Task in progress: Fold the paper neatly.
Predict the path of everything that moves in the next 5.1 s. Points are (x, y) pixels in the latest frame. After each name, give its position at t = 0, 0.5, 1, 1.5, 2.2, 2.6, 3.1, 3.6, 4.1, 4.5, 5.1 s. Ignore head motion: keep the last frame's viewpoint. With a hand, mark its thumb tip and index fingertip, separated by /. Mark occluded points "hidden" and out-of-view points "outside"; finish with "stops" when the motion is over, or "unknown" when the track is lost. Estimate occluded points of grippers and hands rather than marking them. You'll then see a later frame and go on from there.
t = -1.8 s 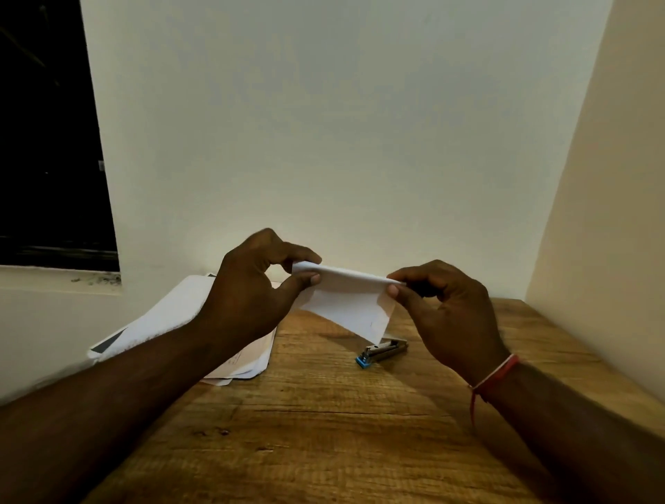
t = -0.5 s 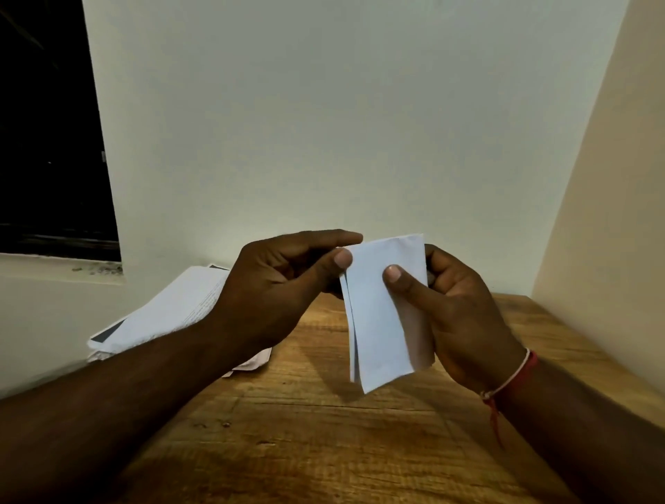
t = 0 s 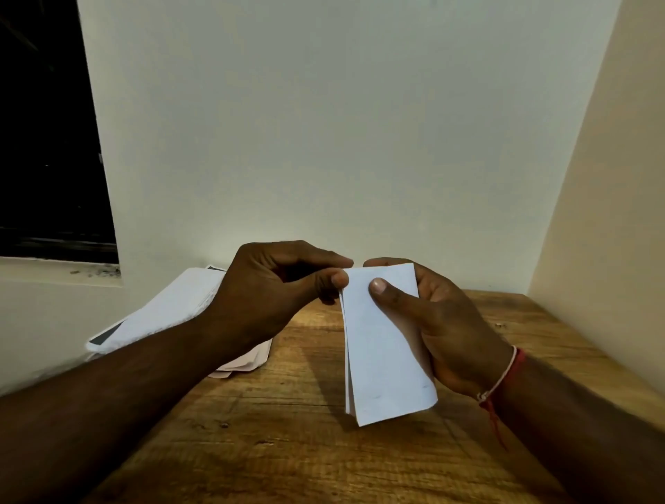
folded white paper: (387, 341) (390, 358) (392, 368) (390, 368) (386, 362) (373, 329) (338, 312) (326, 310) (329, 311) (335, 317) (351, 237)
left hand: (338, 276)/(342, 263) (339, 284)/(345, 272) (342, 286)/(353, 277) (342, 286)/(351, 280) (348, 277)/(355, 281) (352, 270)/(351, 275) (334, 273)/(330, 269) (329, 271)/(325, 264) (329, 272)/(328, 272) (342, 277)/(337, 267) (373, 318)/(362, 304)
right hand: (382, 285)/(374, 268) (378, 292)/(373, 273) (374, 298)/(372, 270) (374, 297)/(373, 268) (374, 290)/(383, 257) (378, 278)/(398, 256) (377, 289)/(380, 288) (372, 299)/(386, 303) (376, 307)/(387, 303) (380, 308)/(370, 301) (392, 282)/(411, 253)

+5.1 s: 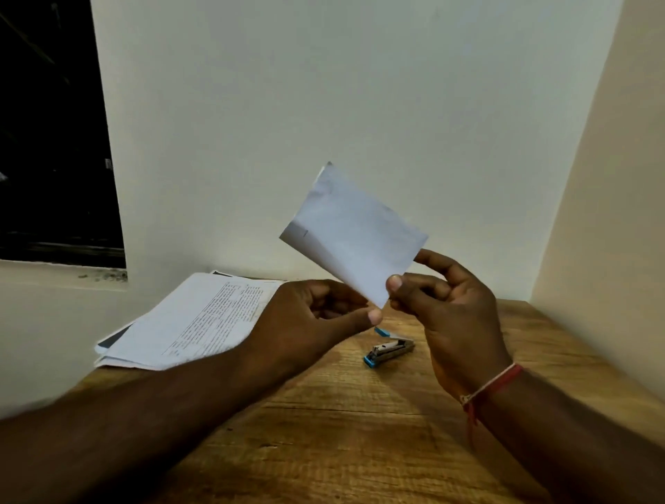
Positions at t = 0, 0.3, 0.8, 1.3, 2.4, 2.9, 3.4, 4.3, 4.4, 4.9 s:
folded white paper: (354, 235) (345, 240) (337, 247) (359, 237) (367, 236) (366, 240) (362, 245) (351, 294) (344, 290) (345, 271)
left hand: (377, 318)/(365, 304) (364, 305)/(354, 306) (364, 311)/(358, 321) (359, 299)/(351, 309) (307, 233)/(308, 236) (280, 211)/(284, 212) (344, 274)/(339, 273) (315, 267)/(325, 265) (307, 261)/(317, 259) (322, 280)/(324, 275)
right hand: (396, 281)/(415, 252) (384, 289)/(406, 256) (371, 304)/(387, 264) (372, 296)/(392, 258) (382, 295)/(401, 256) (386, 294)/(404, 259) (386, 296)/(393, 275) (392, 289)/(392, 281) (393, 291)/(392, 286) (415, 274)/(397, 281)

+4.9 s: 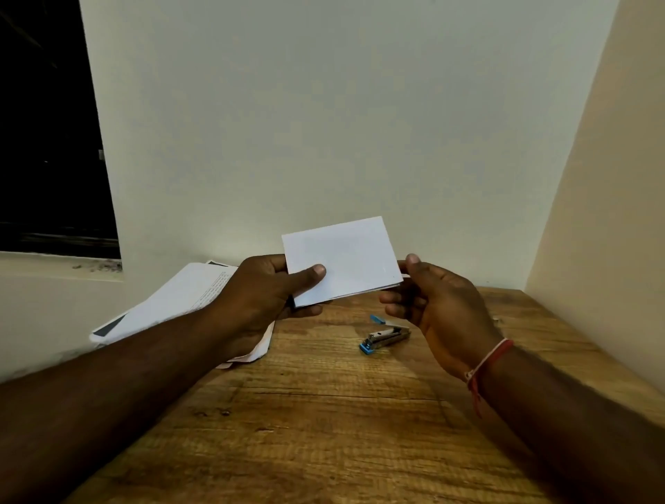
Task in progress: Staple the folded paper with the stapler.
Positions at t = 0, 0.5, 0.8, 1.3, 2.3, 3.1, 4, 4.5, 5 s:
folded white paper: (341, 260) (326, 249) (332, 253) (350, 252) (346, 249) (349, 252) (346, 242) (367, 254) (360, 248)
small blue and silver stapler: (384, 337) (383, 334) (385, 302) (358, 320) (402, 284) (404, 288) (371, 309) (361, 322) (378, 303)
left hand: (318, 268)/(320, 264) (303, 256)/(306, 258) (303, 254)/(310, 260) (318, 261)/(329, 263) (318, 262)/(323, 262) (319, 260)/(320, 260) (319, 259)/(320, 257) (334, 271)/(333, 266) (329, 267)/(325, 265)
right hand: (410, 262)/(392, 269) (385, 348)/(378, 319) (380, 301)/(374, 302) (356, 305)/(335, 318) (402, 270)/(384, 272) (399, 274)/(388, 279) (373, 304)/(355, 299) (351, 311)/(342, 318) (377, 296)/(360, 298)

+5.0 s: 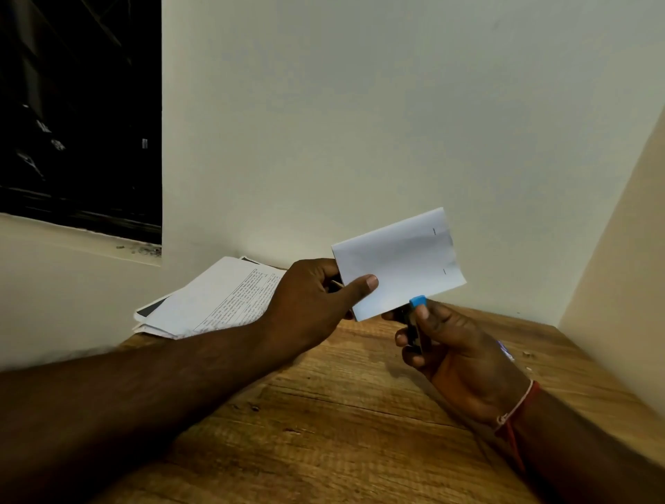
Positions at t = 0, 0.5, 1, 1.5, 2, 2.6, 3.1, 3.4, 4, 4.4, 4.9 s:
folded white paper: (399, 264) (402, 265) (423, 284) (393, 270) (394, 270) (394, 264) (397, 268) (397, 268) (397, 267) (401, 264) (397, 256)
small blue and silver stapler: (418, 322) (377, 344) (395, 344) (437, 305) (443, 307) (444, 307) (442, 309) (442, 307) (443, 305) (447, 301) (457, 298)
left hand: (366, 279)/(361, 276) (368, 281)/(367, 277) (383, 296)/(380, 291) (367, 286)/(368, 282) (362, 280)/(365, 276) (363, 274)/(363, 270) (364, 274)/(364, 271) (364, 274)/(363, 270) (366, 272)/(364, 268) (366, 275)/(367, 270) (359, 271)/(355, 282)
right hand: (415, 315)/(396, 314) (378, 349)/(364, 338) (387, 336)/(372, 346) (435, 297)/(421, 300) (439, 298)/(426, 295) (442, 297)/(426, 297) (442, 299)/(426, 299) (439, 294)/(426, 295) (445, 297)/(428, 295) (451, 289)/(431, 286) (459, 283)/(443, 288)

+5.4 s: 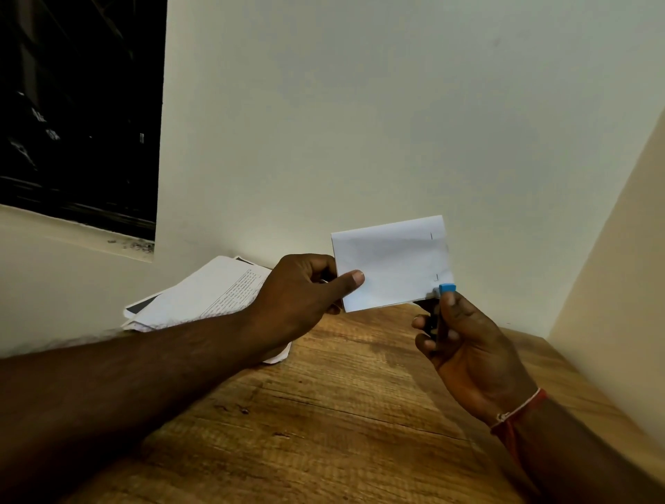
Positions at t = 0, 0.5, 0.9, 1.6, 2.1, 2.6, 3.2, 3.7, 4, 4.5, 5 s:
folded white paper: (393, 264) (397, 267) (382, 255) (405, 282) (405, 281) (384, 272) (394, 301) (386, 308) (386, 309) (394, 326) (382, 327)
small blue and silver stapler: (443, 311) (431, 317) (386, 369) (393, 376) stops
left hand: (354, 274)/(351, 287) (359, 278)/(353, 292) (349, 268)/(340, 287) (367, 293)/(371, 297) (364, 288)/(369, 297) (350, 286)/(347, 281) (392, 299)/(399, 290) (380, 287)/(384, 295) (379, 287)/(385, 296) (365, 271)/(378, 284) (365, 280)/(367, 288)
right hand: (443, 297)/(424, 297) (431, 309)/(412, 308) (366, 382)/(365, 360) (376, 330)/(377, 316) (410, 314)/(404, 305) (435, 301)/(425, 298) (402, 310)/(394, 304) (408, 306)/(397, 303) (409, 306)/(394, 304) (424, 295)/(423, 284) (414, 303)/(405, 297)

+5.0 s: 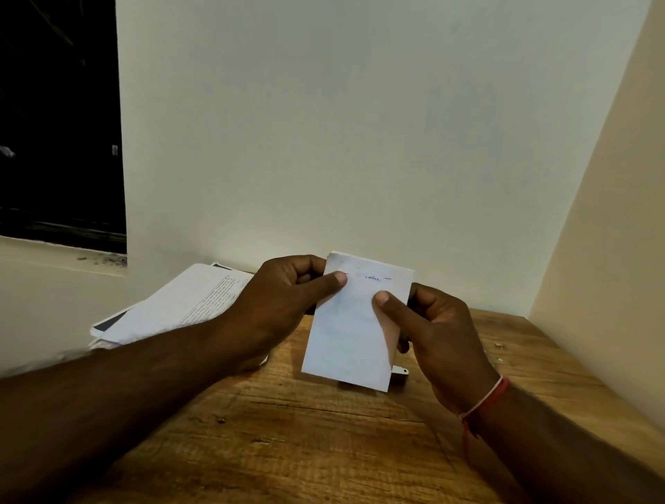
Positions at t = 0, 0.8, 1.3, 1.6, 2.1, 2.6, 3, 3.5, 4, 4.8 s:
folded white paper: (359, 321) (350, 320) (353, 311) (348, 282) (355, 278) (351, 294) (329, 265) (335, 263) (345, 265) (352, 268)
small blue and silver stapler: (398, 374) (398, 374) (398, 374) (398, 374) (398, 374) (398, 374) (359, 375) (374, 334) (366, 328) (386, 304)
left hand: (337, 276)/(341, 284) (337, 263)/(336, 285) (346, 280)/(343, 279) (341, 290)/(344, 279) (353, 333)/(312, 226) (336, 305)/(328, 290) (319, 277)/(311, 267) (324, 277)/(318, 266) (334, 280)/(326, 269) (335, 281)/(325, 276)
right hand: (388, 294)/(379, 289) (384, 300)/(374, 289) (385, 295)/(377, 289) (418, 273)/(399, 289) (391, 298)/(381, 295) (394, 304)/(390, 298) (354, 371)/(359, 350) (384, 311)/(369, 305) (389, 299)/(370, 294) (419, 277)/(392, 277)

